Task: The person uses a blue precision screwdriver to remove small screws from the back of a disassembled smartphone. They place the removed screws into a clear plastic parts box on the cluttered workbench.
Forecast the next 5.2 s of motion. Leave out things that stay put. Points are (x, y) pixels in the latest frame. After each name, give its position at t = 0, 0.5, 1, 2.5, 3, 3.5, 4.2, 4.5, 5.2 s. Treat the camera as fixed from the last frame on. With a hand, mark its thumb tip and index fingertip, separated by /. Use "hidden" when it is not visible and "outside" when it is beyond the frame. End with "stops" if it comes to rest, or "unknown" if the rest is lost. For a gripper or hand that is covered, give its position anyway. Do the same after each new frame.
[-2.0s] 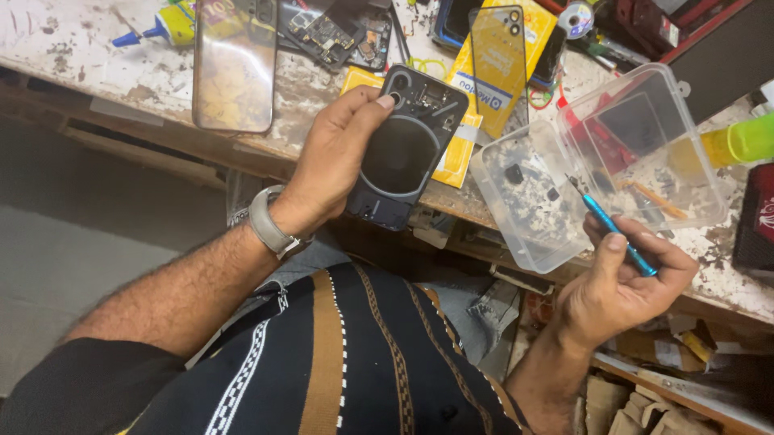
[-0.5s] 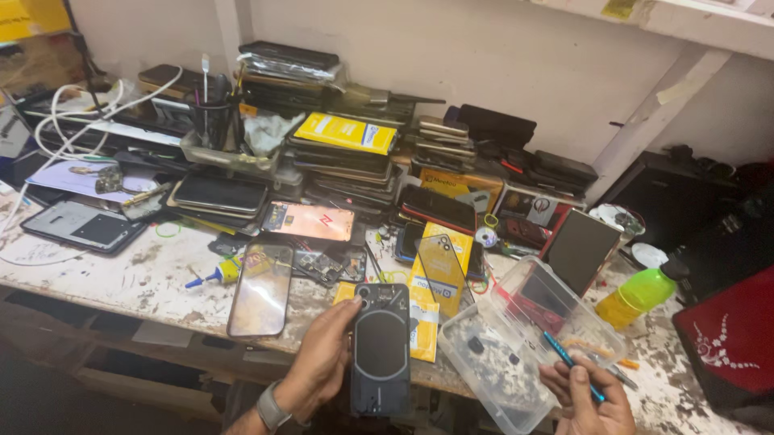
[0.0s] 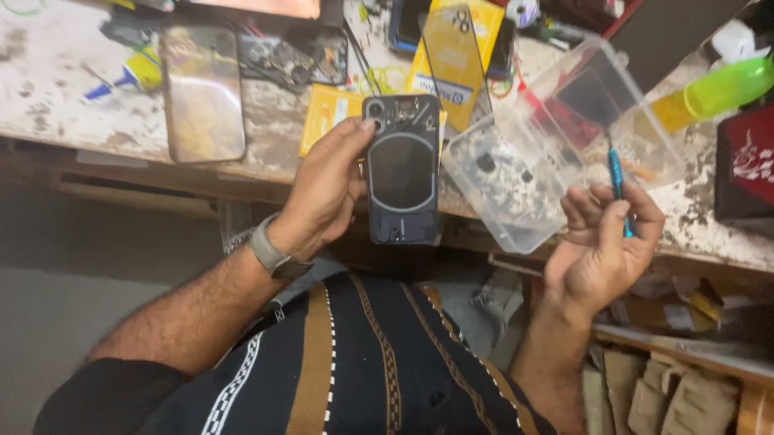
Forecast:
dark smartphone with exposed back: (403, 170) (456, 209) (459, 212) (461, 227) (463, 228) (465, 230) (465, 229) (463, 229) (459, 226)
blue precision screwdriver: (617, 182) (565, 156) (549, 153) (558, 163) (560, 158) (551, 150) (545, 147) stops
left hand: (364, 127)/(380, 130) (427, 169)/(446, 168) (435, 173)/(454, 170) (438, 195)/(458, 186) (449, 201)/(467, 191) (454, 206)/(471, 193) (455, 207)/(468, 191) (457, 209)/(471, 188) (447, 206)/(459, 186)
right hand: (623, 204)/(635, 190) (521, 194)/(562, 166) (509, 198)/(548, 168) (489, 217)/(551, 177) (512, 204)/(558, 166) (498, 198)/(546, 162) (493, 197)/(542, 157) stops

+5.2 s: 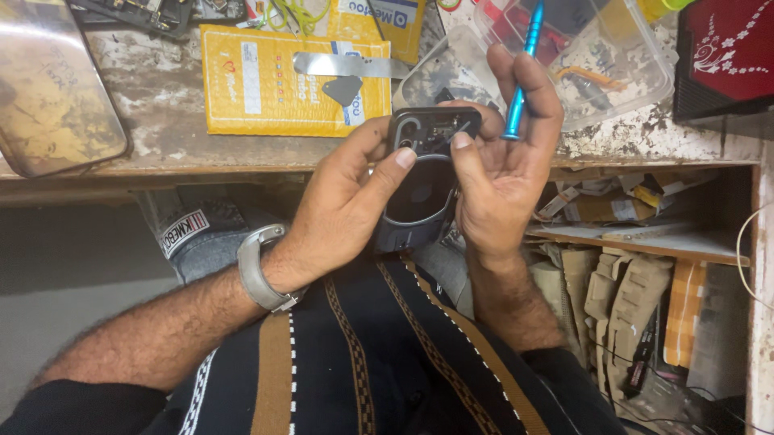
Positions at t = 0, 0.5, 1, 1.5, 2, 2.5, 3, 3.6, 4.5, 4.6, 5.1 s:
dark smartphone with exposed back: (424, 181) (414, 178) (417, 185) (411, 185) (410, 183) (343, 165) (339, 168) (337, 173) (347, 175) (347, 178) (347, 183)
blue precision screwdriver: (527, 58) (529, 70) (533, 79) (530, 83) (527, 65) (544, 90) (536, 98) (494, 123) (464, 151) stops
left hand: (407, 159)/(420, 129) (419, 137)/(400, 120) (421, 145)/(409, 113) (423, 137)/(397, 112) (414, 167)/(407, 120) (332, 128)/(377, 116) (344, 133)/(366, 109) (336, 135)/(374, 104) (284, 95)/(379, 105) (285, 94)/(381, 108) (275, 94)/(384, 116)
right hand: (458, 144)/(527, 74) (446, 148)/(522, 86) (447, 153)/(525, 85) (439, 148)/(517, 98) (437, 139)/(520, 72) (543, 116)/(555, 93) (551, 122)/(567, 100) (509, 130)/(546, 117) (480, 159)/(514, 149) (482, 157)/(517, 146) (480, 155)/(511, 146)

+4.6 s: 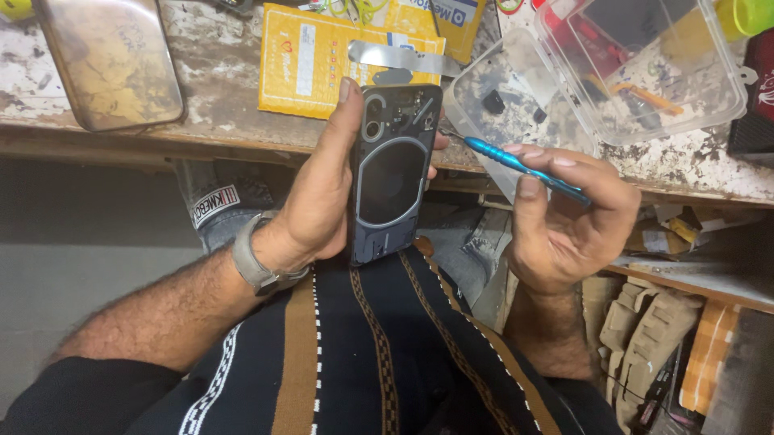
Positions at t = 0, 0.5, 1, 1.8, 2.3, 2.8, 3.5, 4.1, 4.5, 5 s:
dark smartphone with exposed back: (391, 176) (389, 182) (387, 185) (388, 187) (386, 187) (384, 187) (387, 188) (388, 212) stops
blue precision screwdriver: (516, 166) (514, 164) (511, 163) (505, 171) (501, 172) (498, 168) (456, 187) (542, 176) (534, 178) (535, 179)
left hand: (344, 87)/(432, 110) (333, 86)/(433, 119) (340, 89)/(429, 86) (347, 92)/(431, 89) (347, 93)/(429, 88) (342, 95)/(426, 86) (349, 97)/(422, 93) (372, 169)/(406, 160) (369, 172)/(401, 151) (380, 183)/(400, 159)
right hand: (530, 171)/(571, 165) (529, 169)/(565, 163) (529, 169)/(571, 164) (516, 177)/(548, 169) (509, 176)/(537, 172) (511, 174)/(537, 170) (476, 199)/(511, 195) (565, 181)/(606, 183) (550, 183)/(593, 185) (555, 184)/(596, 187)

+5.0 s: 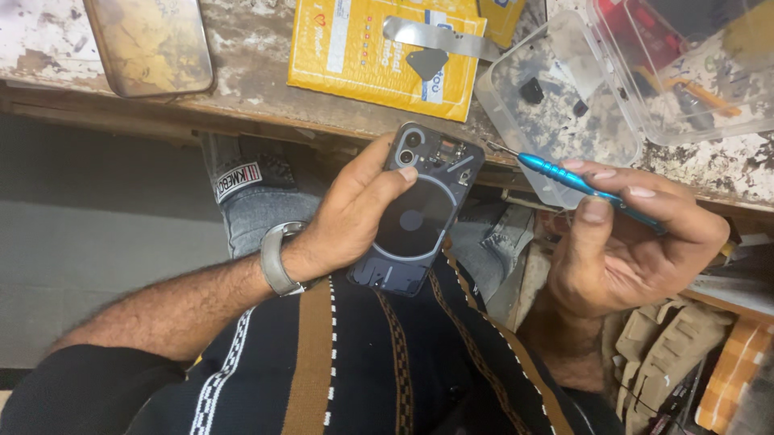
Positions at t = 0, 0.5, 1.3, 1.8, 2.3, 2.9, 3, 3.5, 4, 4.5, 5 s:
dark smartphone with exposed back: (417, 210) (415, 202) (413, 188) (412, 188) (411, 188) (410, 188) (411, 188) (412, 188) (413, 205) (414, 206) (407, 202)
blue precision screwdriver: (578, 184) (558, 188) (478, 193) (475, 197) (474, 197) (478, 199) (478, 202) (474, 200) (490, 209) (496, 217) (479, 206)
left hand: (406, 175)/(430, 152) (366, 123)/(451, 115) (383, 116)/(442, 88) (384, 118)/(439, 89) (385, 118)/(440, 88) (386, 120)/(441, 88) (386, 120)/(441, 88) (389, 122)/(442, 93) (391, 129)/(446, 103) (391, 124)/(448, 101) (379, 119)/(442, 92)
right hand: (600, 192)/(648, 198) (580, 191)/(624, 200) (492, 202)/(532, 198) (486, 203)/(523, 203) (485, 206)/(513, 204) (481, 205)/(510, 198) (474, 212)/(517, 201) (466, 209)/(492, 196) (471, 228)/(508, 206) (472, 238)/(500, 201) (463, 221)/(495, 200)

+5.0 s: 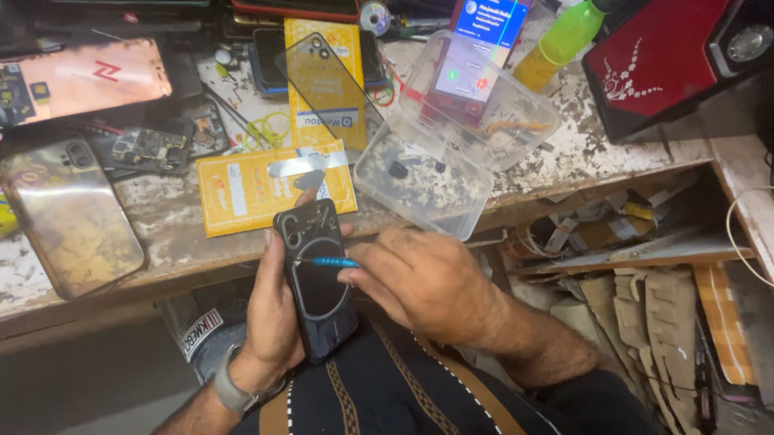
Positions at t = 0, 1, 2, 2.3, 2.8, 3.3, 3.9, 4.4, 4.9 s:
dark smartphone with exposed back: (317, 282) (319, 257) (312, 253) (322, 253) stops
blue precision screwdriver: (351, 263) (470, 197) (463, 215) (419, 223) (415, 223) (406, 230) stops
left hand: (268, 230)/(313, 193) (328, 237)/(304, 192) (328, 236)/(321, 209) (336, 231)/(338, 207) (342, 232)/(344, 220) stops
right hand: (346, 279)/(357, 255) (479, 196)/(483, 200) (470, 211)/(479, 210) (431, 219)/(438, 221) (425, 221)/(433, 223) (414, 232)/(424, 226) stops

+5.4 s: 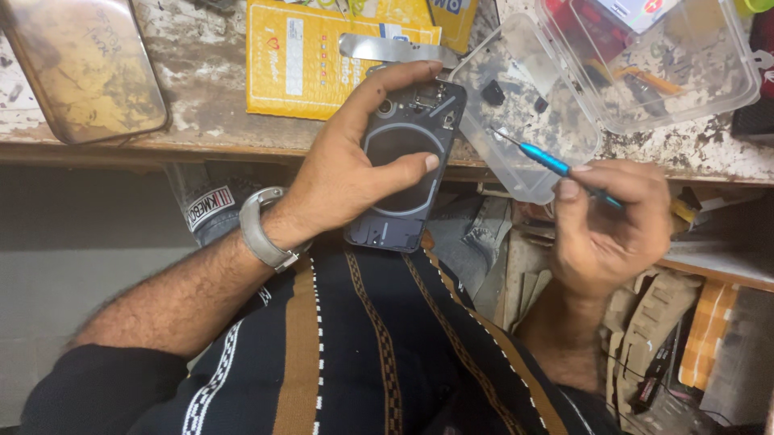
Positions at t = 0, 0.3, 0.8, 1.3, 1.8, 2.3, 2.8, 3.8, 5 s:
dark smartphone with exposed back: (404, 166) (399, 161) (387, 157) (384, 151) (390, 171) (389, 170) (388, 175) (435, 187) (422, 194)
blue precision screwdriver: (560, 167) (545, 166) (559, 167) (518, 147) (484, 184) (468, 198) (491, 190) (518, 71) (506, 95)
left hand: (428, 165)/(427, 77) (411, 158)/(375, 29) (387, 148)/(412, 84) (372, 98)/(384, 69) (396, 160)/(368, 71) (399, 167)/(365, 69) (402, 178)/(363, 73) (436, 189)/(445, 80) (424, 192)/(424, 89)
right hand: (570, 175)/(586, 176) (550, 174)/(570, 173) (567, 185)/(583, 172) (546, 166)/(529, 161) (508, 193)/(501, 181) (491, 205)/(488, 192) (514, 194)/(514, 174) (493, 152)/(503, 116) (485, 171)/(492, 134)

